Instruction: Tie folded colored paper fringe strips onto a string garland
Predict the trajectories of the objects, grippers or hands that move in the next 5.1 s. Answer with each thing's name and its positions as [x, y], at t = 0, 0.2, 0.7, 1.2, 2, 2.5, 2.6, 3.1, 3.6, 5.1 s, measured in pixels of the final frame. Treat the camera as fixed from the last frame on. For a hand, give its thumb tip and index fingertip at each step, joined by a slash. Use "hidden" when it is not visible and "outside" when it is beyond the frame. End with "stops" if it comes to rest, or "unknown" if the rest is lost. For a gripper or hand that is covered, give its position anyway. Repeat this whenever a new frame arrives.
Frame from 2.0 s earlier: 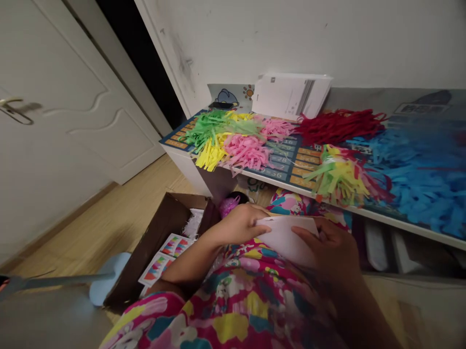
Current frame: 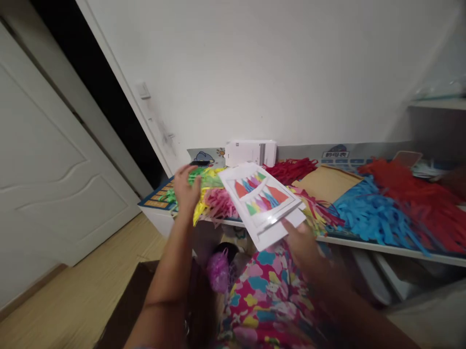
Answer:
white packaging bag with garland picture: [261, 202] [259, 195] [258, 187] [248, 183] [247, 186] [250, 188] [251, 187] [260, 187] [268, 189] [276, 195]
multicolored paper tassel bundle: [313, 208] [313, 208] [300, 206] [299, 211] [298, 211] [300, 211] [299, 210] [300, 205] [296, 218] [302, 227]
left hand: [207, 175]/[209, 167] [262, 225]/[267, 204] [247, 205]/[252, 188] [239, 195]/[243, 179] [238, 198]/[243, 182] [241, 202]/[245, 185] [241, 202]/[246, 185] [255, 199]/[260, 185] [279, 201]/[280, 192] [289, 209]/[290, 199]
right hand: [281, 215]/[277, 211] [270, 212]/[266, 208] [284, 197]/[297, 183] [282, 202]/[289, 197] [281, 191]/[282, 194] [301, 196]/[303, 197] [294, 199]/[302, 196] [303, 199]/[298, 190] [304, 228]/[291, 216] [299, 215]/[295, 206]

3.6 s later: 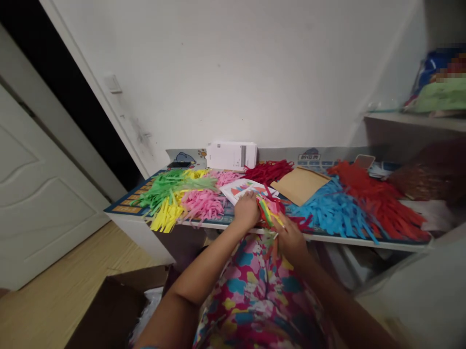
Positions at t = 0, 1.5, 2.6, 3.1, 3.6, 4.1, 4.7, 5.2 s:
white packaging bag with garland picture: [246, 191] [254, 197] [262, 208] [263, 213] [265, 219] [284, 237] [269, 268] [267, 270]
multicolored paper tassel bundle: [272, 217] [280, 226] hidden hidden hidden hidden hidden hidden
left hand: [256, 202]/[258, 193] [265, 209]/[266, 200] [241, 186]/[236, 182] unknown
right hand: [278, 227]/[267, 216] [274, 214]/[271, 206] [264, 224]/[255, 215] unknown

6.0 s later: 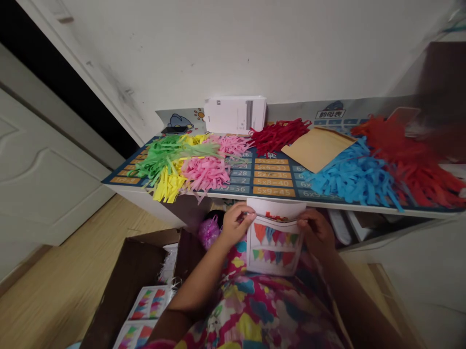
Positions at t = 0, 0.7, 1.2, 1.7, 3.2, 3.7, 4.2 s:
white packaging bag with garland picture: [275, 239] [276, 236] [276, 238] [277, 240] [270, 248] [263, 247] [275, 251]
left hand: [255, 214]/[254, 214] [265, 206]/[261, 204] [264, 203]/[263, 205] [266, 211]/[270, 209] [270, 223]/[256, 207] [268, 224]/[262, 210] [283, 238]/[267, 226]
right hand: [299, 221]/[299, 220] [293, 209]/[298, 207] [291, 206]/[294, 210] [291, 210]/[285, 209] unknown

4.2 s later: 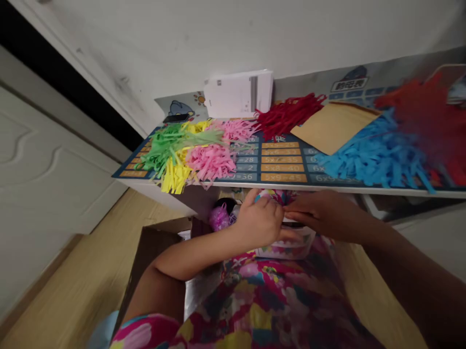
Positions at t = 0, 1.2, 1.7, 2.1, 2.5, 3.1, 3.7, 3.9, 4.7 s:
white packaging bag with garland picture: [285, 239] [306, 235] [306, 237] [308, 236] [304, 237] [289, 229] [286, 208] stops
brown paper envelope: [335, 126] [335, 126] [335, 126] [335, 126] [335, 126] [335, 126] [328, 125] [316, 117] [295, 115]
left hand: [294, 227]/[276, 214] [310, 218]/[312, 207] [312, 220]/[319, 214] [303, 227]/[311, 210] [295, 227]/[298, 212] [288, 213]/[291, 202] [291, 190]/[291, 181] [287, 174]/[289, 166] [269, 128]/[275, 126]
right hand: [289, 212]/[292, 220] [300, 221]/[301, 227] [299, 223]/[298, 227] [304, 224]/[300, 203] [308, 222]/[301, 215] [315, 215]/[311, 208] [319, 143]/[324, 144] [319, 123]/[319, 127] [311, 95]/[310, 96]

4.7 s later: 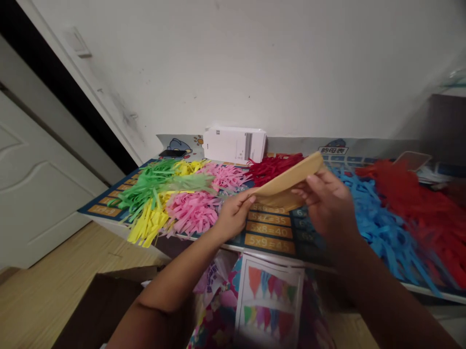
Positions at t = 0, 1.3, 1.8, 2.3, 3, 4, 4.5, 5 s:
brown paper envelope: [285, 184] [268, 191] [210, 190] [250, 175] [273, 194] [263, 212] [264, 205] [308, 171]
left hand: [257, 197]/[265, 192] [223, 164]/[227, 164] [233, 156]/[239, 152] unknown
right hand: [300, 178]/[300, 174] [313, 160]/[302, 163] [272, 189]/[265, 187] [280, 183]/[277, 187] [289, 174]/[286, 192] [291, 208]/[281, 211] [293, 185]/[321, 146] [344, 144]/[422, 124]

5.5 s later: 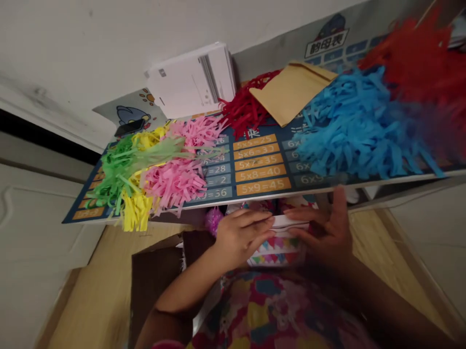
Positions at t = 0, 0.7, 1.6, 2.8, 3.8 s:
white packaging bag with garland picture: [278, 242] [295, 309] [295, 290] [298, 281] [297, 274]
left hand: [274, 235]/[278, 224] [279, 293]/[283, 292] [277, 286]/[284, 283] [277, 289]/[303, 284] [286, 289]/[299, 283]
right hand: [291, 228]/[338, 187] [306, 275]/[436, 266] [325, 341]/[308, 321] [301, 280]/[301, 283] [301, 268]/[319, 273]

